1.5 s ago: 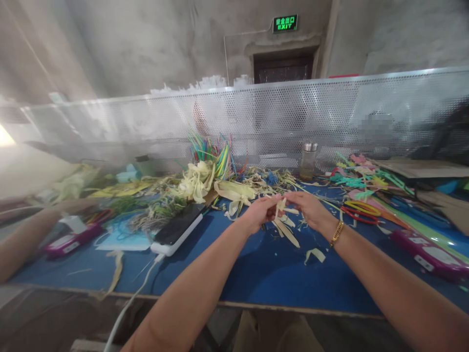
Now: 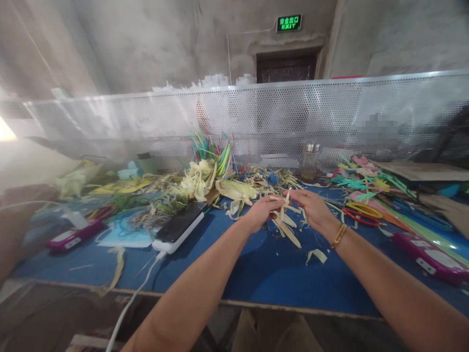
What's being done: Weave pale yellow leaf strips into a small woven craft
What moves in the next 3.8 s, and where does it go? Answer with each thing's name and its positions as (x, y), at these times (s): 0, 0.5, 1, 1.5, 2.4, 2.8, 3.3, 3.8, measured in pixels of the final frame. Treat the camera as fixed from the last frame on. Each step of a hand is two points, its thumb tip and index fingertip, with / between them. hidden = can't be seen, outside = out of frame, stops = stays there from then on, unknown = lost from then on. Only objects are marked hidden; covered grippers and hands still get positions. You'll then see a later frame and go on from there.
pale yellow woven leaf strips: (284, 203) (283, 205) (280, 193) (280, 201) (287, 193) (284, 204) (284, 205) (283, 196)
left hand: (286, 200)/(287, 203) (288, 205)/(288, 210) (280, 196)/(278, 194) (287, 199)/(283, 205) (283, 205)/(285, 193) (286, 198)/(288, 204) (291, 207)/(285, 209) (283, 199)/(282, 193)
right hand: (290, 191)/(287, 196) (290, 191)/(292, 196) (298, 190)/(295, 195) (288, 194)/(290, 203) (297, 188)/(301, 197) (291, 191)/(288, 199) (290, 191)/(291, 198) (298, 188)/(299, 194)

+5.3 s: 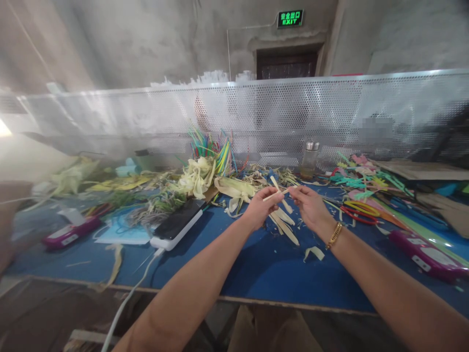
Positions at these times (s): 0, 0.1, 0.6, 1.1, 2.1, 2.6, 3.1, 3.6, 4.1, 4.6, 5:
pale yellow woven leaf strips: (281, 194) (278, 194) (279, 196) (278, 191) (280, 204) (284, 201) (282, 206) (284, 205) (292, 196) (291, 196) (280, 192)
left hand: (284, 198)/(281, 196) (283, 196)/(281, 200) (284, 199)/(283, 199) (278, 192)/(276, 191) (285, 205)/(281, 204) (284, 205)/(285, 199) (286, 200)/(285, 202) (289, 203)/(285, 205) (275, 188)/(285, 191) (289, 202)/(291, 198) (280, 192)/(281, 192)
right hand: (289, 190)/(292, 195) (286, 192)/(290, 196) (287, 191)/(291, 194) (296, 185)/(294, 193) (287, 191)/(287, 192) (290, 190)/(291, 193) (286, 192)/(285, 196) (290, 187)/(294, 193) (299, 183)/(300, 188) (295, 186)/(298, 190) (280, 200)/(277, 200)

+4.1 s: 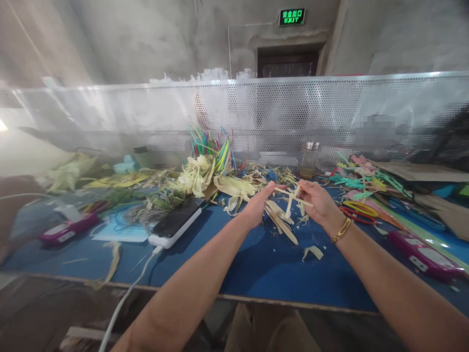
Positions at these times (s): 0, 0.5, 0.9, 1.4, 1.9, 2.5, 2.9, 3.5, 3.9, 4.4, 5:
pale yellow woven leaf strips: (292, 196) (291, 195) (279, 191) (272, 180) (278, 185) (277, 185) (277, 184) (280, 186) stops
left hand: (275, 187)/(285, 190) (288, 201)/(291, 198) (280, 191)/(281, 191) (273, 185)/(270, 183) (282, 192)/(278, 189) (281, 191)/(275, 187) (278, 187)/(276, 185) (277, 187)/(279, 189) (279, 188)/(281, 191) (279, 189)/(280, 193) (279, 190)/(281, 189)
right hand: (299, 182)/(299, 188) (295, 186)/(297, 190) (280, 199)/(276, 199) (291, 193)/(293, 183) (291, 195)/(285, 190) (288, 196)/(283, 188) (290, 194)/(284, 189) (289, 189)/(284, 190) (287, 190)/(287, 190) (285, 193)/(283, 192) (285, 194)/(284, 195)

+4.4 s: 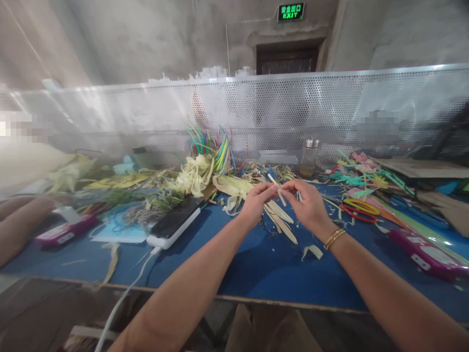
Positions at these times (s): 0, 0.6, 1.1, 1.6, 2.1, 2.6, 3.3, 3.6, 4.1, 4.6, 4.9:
left hand: (278, 188)/(279, 192) (278, 189)/(280, 188) (283, 194)/(284, 186) (282, 197)/(284, 186) (283, 192)/(282, 186) (274, 187)/(269, 186) (282, 193)/(279, 188) (285, 198)/(282, 189) (284, 200)/(281, 194) (277, 188)/(275, 187) (276, 189)/(272, 190)

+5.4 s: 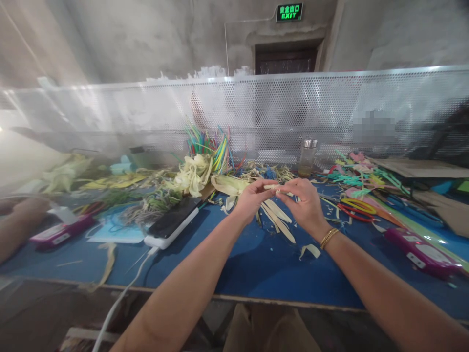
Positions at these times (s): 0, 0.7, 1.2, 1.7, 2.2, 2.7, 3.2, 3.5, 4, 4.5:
right hand: (278, 195)/(276, 192) (280, 194)/(281, 198) (280, 194)/(278, 197) (281, 192)/(282, 193) (282, 192)/(283, 197) (283, 193)/(284, 198) (284, 188)/(287, 193) (281, 191)/(283, 190) (282, 193)/(285, 193) (282, 193)/(288, 195)

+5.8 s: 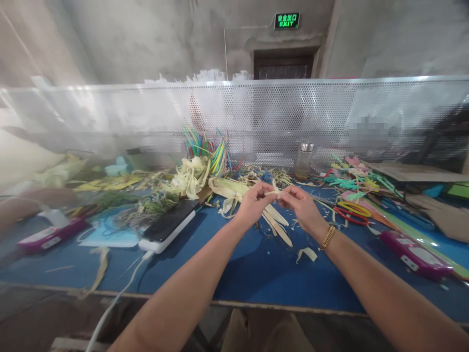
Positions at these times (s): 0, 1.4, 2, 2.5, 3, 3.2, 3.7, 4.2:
pale yellow woven leaf strips: (276, 193) (276, 193) (271, 194) (272, 193) (275, 204) (276, 203) (272, 191) (272, 197)
left hand: (278, 197)/(274, 194) (279, 199)/(273, 194) (281, 201)/(276, 196) (278, 198)/(275, 196) (281, 202)/(279, 206) (281, 206)/(278, 208) (276, 195)/(275, 188) (278, 198)/(275, 197)

